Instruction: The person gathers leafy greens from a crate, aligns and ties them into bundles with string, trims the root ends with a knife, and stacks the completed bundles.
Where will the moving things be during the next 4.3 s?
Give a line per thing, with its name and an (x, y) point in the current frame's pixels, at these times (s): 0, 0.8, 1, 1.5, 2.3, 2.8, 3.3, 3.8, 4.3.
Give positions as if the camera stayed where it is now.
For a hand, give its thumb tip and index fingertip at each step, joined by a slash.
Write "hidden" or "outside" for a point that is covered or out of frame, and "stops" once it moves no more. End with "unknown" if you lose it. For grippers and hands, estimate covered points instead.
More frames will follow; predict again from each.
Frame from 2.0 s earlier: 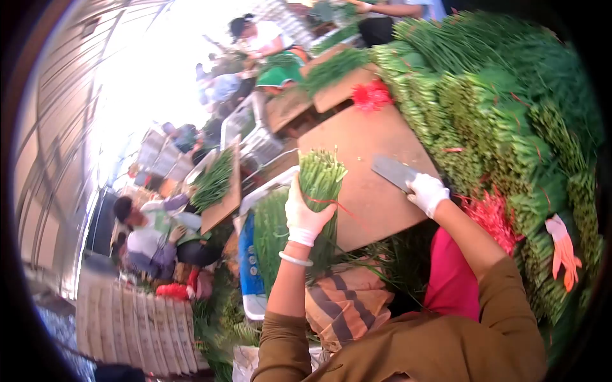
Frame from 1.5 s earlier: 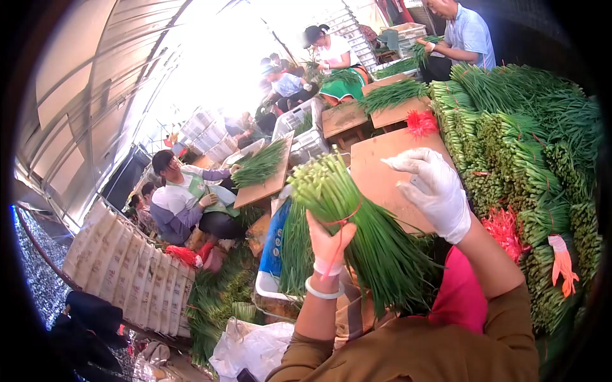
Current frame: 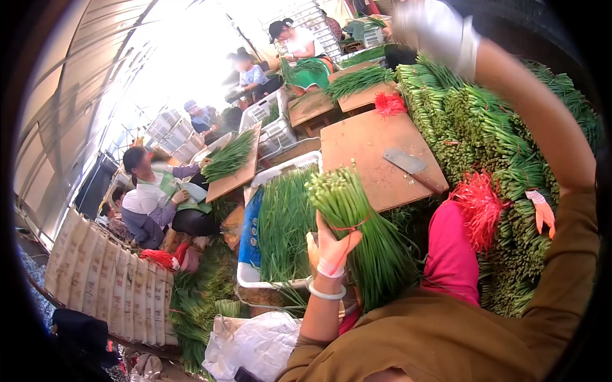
chive bundle tied with red string: (363, 239) (309, 224) (354, 218) (463, 164) hidden hidden hidden hidden hidden
left hand: (359, 232)/(330, 203) (254, 211)/(271, 184) (305, 199)/(328, 167) (440, 200)/(444, 175) (370, 244)/(368, 233) (365, 247)/(363, 236) (370, 245)/(369, 230) (282, 274)/(273, 263) (291, 307)/(293, 306)
right hand: (409, 64)/(409, 59) (432, 218)/(433, 205) (395, 226)/(395, 176) (471, 197)/(469, 163) unknown

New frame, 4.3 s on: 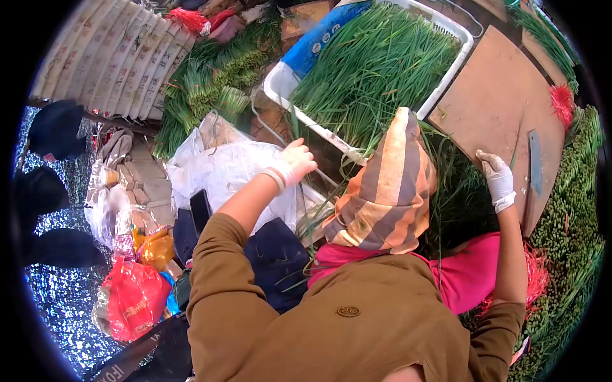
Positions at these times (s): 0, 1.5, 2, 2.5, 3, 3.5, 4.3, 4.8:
loose bunch of green chives: hidden hidden hidden hidden (377, 55) (399, 33) (425, 44) (413, 52)
left hand: (304, 167)/(308, 167) (345, 119)/(338, 114) (376, 118)/(360, 109) (375, 36)/(356, 22) (377, 42)/(358, 36) (394, 47)/(387, 35) (430, 73)/(429, 35) (429, 71)/(425, 42)
right hand: (483, 162)/(481, 155) (477, 213)/(472, 204) (505, 156)/(513, 140) (508, 155)/(513, 143) (507, 156)/(511, 146) (509, 158)/(512, 144) (512, 163)/(514, 144) (449, 20)/(447, 14)

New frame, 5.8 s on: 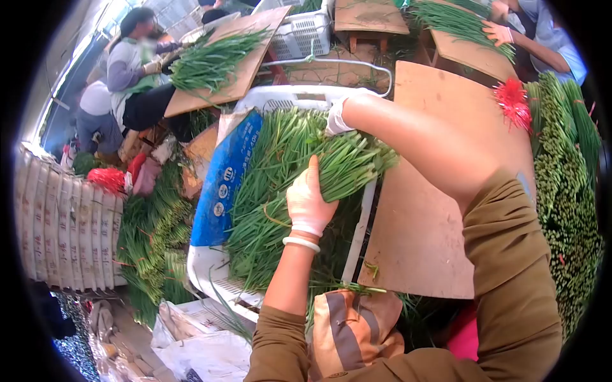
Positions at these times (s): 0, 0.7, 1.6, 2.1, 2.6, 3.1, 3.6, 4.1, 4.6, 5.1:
loose bunch of green chives: (325, 181) (413, 247) (435, 183) (454, 195) (446, 209) (453, 267) (455, 260) (436, 247) (442, 254) (443, 264)
left hand: (334, 191)/(313, 156) (453, 286)/(491, 253) (314, 234)/(300, 203) (361, 297)/(363, 276) (355, 250)/(342, 220) (444, 267)/(426, 240) (369, 236)/(386, 222) (379, 219)/(386, 213) (390, 216)/(390, 210) (464, 209)/(443, 188)
right hand: (324, 132)/(338, 118) (514, 250)/(520, 222) (478, 228)/(480, 178) (475, 231)/(482, 181) (486, 171)/(486, 162) (473, 281)/(484, 235) (514, 248)/(511, 234) (511, 221)/(511, 209) (501, 257)/(499, 251) (450, 188)/(439, 186)

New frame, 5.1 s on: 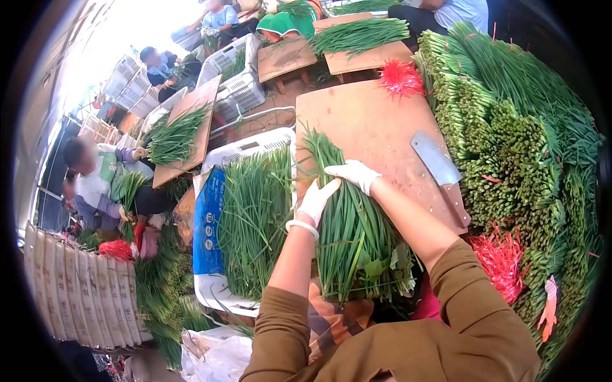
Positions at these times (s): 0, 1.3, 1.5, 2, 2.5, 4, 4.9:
loose bunch of green chives: (352, 224) (388, 201) (413, 202) (423, 204) (401, 244) outside (289, 334)
left hand: (339, 179)/(332, 174) (405, 203)/(378, 133) (291, 210)/(250, 151) (235, 280)/(226, 253) (328, 314)/(275, 263) outside (220, 332)/(230, 321)
right hand: (327, 171)/(330, 173) (372, 164)/(373, 143) (414, 152)/(404, 135) (435, 119)/(428, 113) (385, 198)/(375, 177) outside/(320, 352) (398, 310)/(387, 301)

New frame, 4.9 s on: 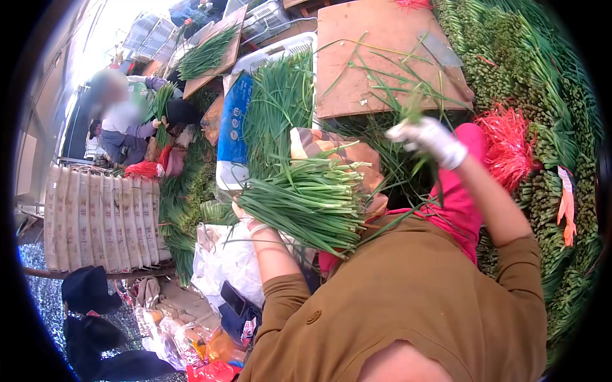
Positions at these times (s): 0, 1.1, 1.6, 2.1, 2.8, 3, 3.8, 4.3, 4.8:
loose bunch of green chives: (301, 202) (300, 189) (302, 178) (300, 174) (316, 187) stops
left hand: (232, 197)/(244, 185) (233, 200)/(242, 183) (240, 202)/(251, 187) (236, 201)/(244, 191) (248, 210)/(257, 202) (246, 211)/(254, 202) (244, 210)/(253, 198) (248, 208)/(256, 196) (249, 208)/(256, 203)
right hand: (403, 133)/(393, 131) (354, 175)/(352, 174) (363, 187)/(363, 192) (398, 136)/(392, 140) (495, 92)/(486, 85) (451, 109)/(444, 107) (375, 133)/(378, 128) (379, 133)/(378, 127) (397, 130)/(395, 128)

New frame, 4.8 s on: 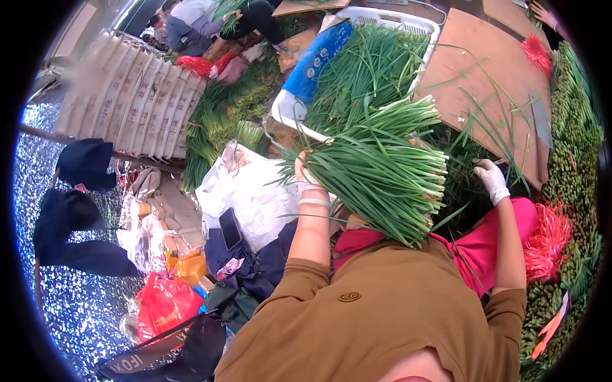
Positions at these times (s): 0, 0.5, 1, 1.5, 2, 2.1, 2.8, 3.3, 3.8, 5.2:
left hand: (299, 153)/(309, 152) (300, 155)/(312, 153) (302, 156)/(318, 148) (300, 157)/(314, 149) (300, 158)/(315, 149) (302, 158)/(318, 150) (304, 160)/(320, 152) (305, 161)/(322, 154) (307, 159)/(323, 151) (302, 162)/(310, 159)
right hand: (473, 163)/(472, 160) (480, 153)/(470, 148) (518, 181)/(508, 179) (527, 172)/(522, 175) (437, 179)/(432, 175) (484, 163)/(479, 166) (525, 158)/(516, 162) (480, 180)/(476, 177) (473, 184)/(463, 185) (434, 186)/(432, 182)

